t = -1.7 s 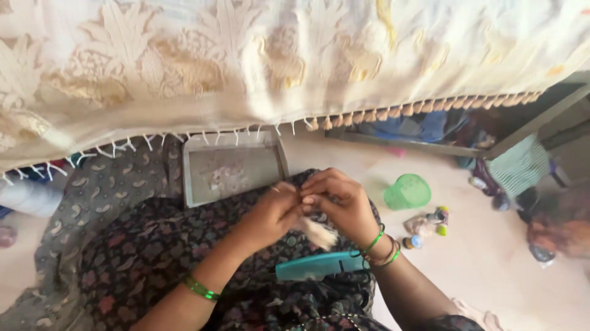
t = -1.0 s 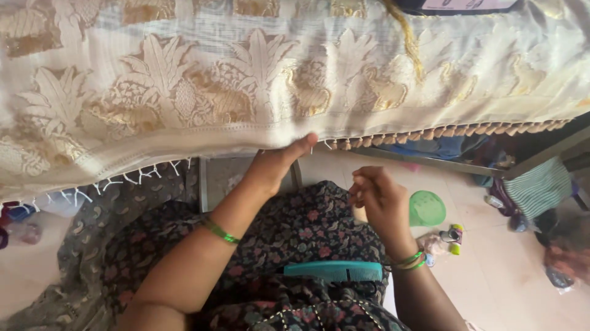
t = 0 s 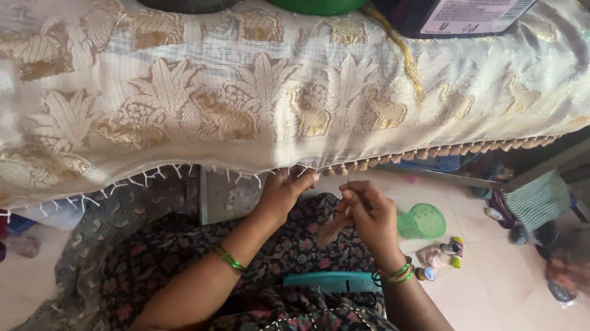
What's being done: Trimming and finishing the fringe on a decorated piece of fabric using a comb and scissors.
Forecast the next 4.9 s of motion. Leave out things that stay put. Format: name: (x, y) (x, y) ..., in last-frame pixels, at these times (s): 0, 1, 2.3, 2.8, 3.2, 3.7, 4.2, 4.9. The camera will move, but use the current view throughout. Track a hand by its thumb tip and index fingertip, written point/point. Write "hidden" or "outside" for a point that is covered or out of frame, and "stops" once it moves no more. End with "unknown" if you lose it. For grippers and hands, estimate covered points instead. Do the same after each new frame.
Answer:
beige tassel thread bundle: (334, 227) (334, 224) (327, 191) (326, 190) (327, 191) (328, 192) stops
left hand: (314, 178)/(311, 172) (315, 171)/(314, 175) (320, 191)/(320, 187) (320, 192)/(317, 186) (320, 191)/(318, 185) (320, 192)/(318, 186) (319, 189)/(322, 189) (319, 191)/(324, 189)
right hand: (347, 192)/(343, 189) (347, 196)/(342, 194) (346, 188)/(333, 178) stops

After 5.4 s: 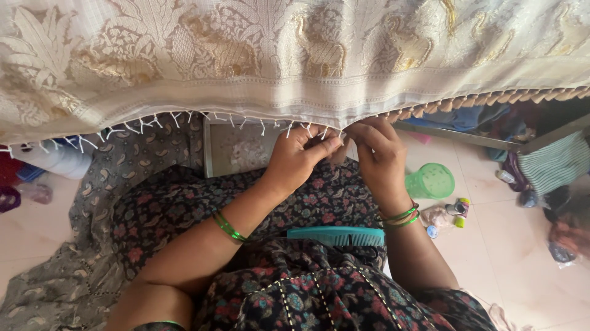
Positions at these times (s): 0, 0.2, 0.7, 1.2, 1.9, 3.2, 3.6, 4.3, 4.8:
beige tassel thread bundle: (340, 152) (342, 145) (343, 143) (343, 144) (342, 147) (331, 167) (337, 153) (336, 153) (375, 120)
left hand: (336, 141)/(339, 142) (336, 141)/(340, 142) (337, 142)/(340, 143) (336, 142)/(339, 143) (340, 146)/(340, 144) (354, 127)/(368, 133) (357, 128)/(361, 140) (357, 126)/(358, 136) (349, 131)/(351, 140)
right hand: (361, 137)/(350, 129) (360, 136)/(350, 128) (360, 137)/(350, 129) (358, 138)/(349, 131) (359, 141)/(351, 132) (380, 133)/(380, 125) (376, 129)/(384, 127) (382, 122)/(391, 122) (453, 88)/(466, 89)

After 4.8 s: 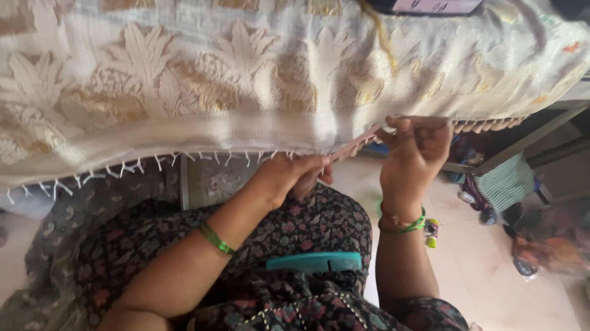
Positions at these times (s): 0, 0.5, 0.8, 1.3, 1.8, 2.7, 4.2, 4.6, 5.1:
beige tassel thread bundle: (346, 148) (350, 147) (364, 141) (342, 184) (314, 173) (306, 177) (288, 168) (298, 170) (300, 159)
turquoise comb: (313, 262) (313, 262) (313, 262) (313, 262) (313, 262) (313, 262) (315, 249) (353, 167) (348, 170)
left hand: (323, 158)/(326, 166) (318, 157)/(321, 168) (315, 157)/(324, 162) (308, 173)/(318, 162) (308, 161)/(315, 165) (311, 155)/(315, 157) (303, 141)/(308, 150) stops
right hand: (408, 120)/(418, 120) (432, 118)/(442, 122) (445, 120)/(452, 119) (405, 183)/(394, 190) (335, 180)/(323, 173) (320, 156)/(312, 152) (311, 256)/(306, 244) (327, 169)/(315, 160) (324, 174)/(314, 168)

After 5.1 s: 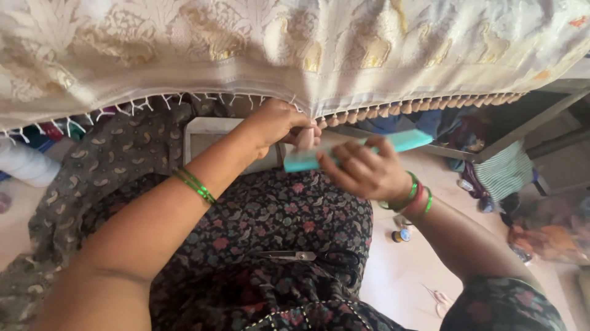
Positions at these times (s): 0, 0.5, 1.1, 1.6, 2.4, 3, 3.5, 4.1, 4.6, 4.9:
beige tassel thread bundle: (305, 140) (298, 150) (302, 159) (302, 166) (314, 162) (316, 161) (320, 146) (299, 154) (310, 146) (315, 144)
turquoise comb: (358, 151) (320, 211) (291, 233) stops
thin gold thread strand: hidden hidden hidden hidden hidden hidden hidden outside (330, 132) (319, 152)
left hand: (312, 120)/(316, 127) (315, 126)/(320, 135) (305, 154)/(312, 156) (315, 133)/(318, 135) (320, 129)/(322, 134) (316, 132)/(312, 121) (316, 135)/(323, 137) (316, 129)/(320, 131) (322, 129)/(325, 132) (315, 124)/(322, 127)
right hand: (331, 156)/(321, 148) (306, 227)/(290, 215) (319, 130)/(308, 135) (319, 140)/(319, 133) (323, 142)/(314, 146) (329, 137)/(317, 138) (332, 148)/(327, 150) outside (343, 131)/(336, 122) (332, 157)/(329, 156)

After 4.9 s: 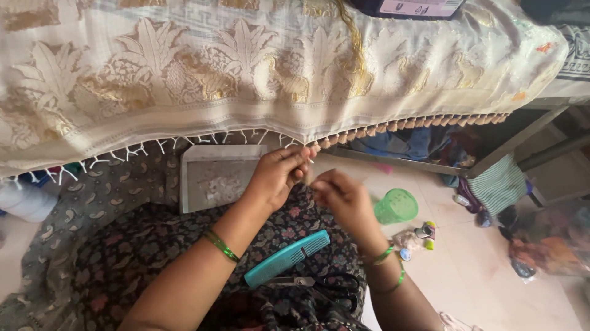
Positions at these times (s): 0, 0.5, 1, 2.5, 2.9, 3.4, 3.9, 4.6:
beige tassel thread bundle: (305, 171) (297, 173) (297, 172) (299, 175) (297, 171) (296, 179) (288, 179) (289, 158)
thin gold thread strand: (310, 179) (336, 153) (339, 159) (299, 186) (300, 191) (298, 188) (295, 149) (290, 147)
left hand: (304, 152)/(312, 154) (295, 148)/(304, 149) (298, 151)/(307, 156) (301, 150)/(309, 155) (299, 148)/(307, 153) (300, 155)/(305, 157) (298, 164)/(303, 171) (291, 155)/(289, 151)
right hand: (322, 183)/(319, 183) (424, 169)/(419, 170) (411, 172)/(416, 168) (305, 195)/(309, 171) (305, 204)/(315, 177) (308, 194)/(308, 187) (304, 145)/(299, 142) (291, 135)/(288, 126)

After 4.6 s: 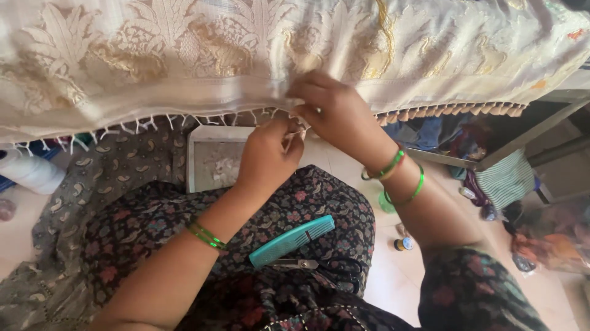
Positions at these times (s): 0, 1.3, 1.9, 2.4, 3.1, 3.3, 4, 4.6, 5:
beige tassel thread bundle: (297, 138) hidden (286, 152) (300, 143) (303, 151) (302, 158) (308, 146) (303, 153) (305, 152)
thin gold thread strand: (299, 127) hidden (303, 141) (306, 138) (310, 135) (309, 139) (312, 135) (316, 136) (317, 136)
left hand: (299, 135)/(297, 131) (293, 131)/(295, 124) (297, 136)/(299, 132) (297, 139)/(299, 133) (304, 137)/(299, 136) (308, 142)/(300, 144) (311, 144)/(307, 141) (310, 145)/(309, 143) (307, 141)/(304, 138)
right hand: (300, 113)/(297, 104) (299, 112)/(293, 105) (318, 148)/(311, 145) (298, 119)/(291, 113) (317, 136)/(315, 136) (314, 137)/(313, 137) (315, 138)/(319, 135) (328, 138)/(324, 127) (317, 143)/(309, 131)

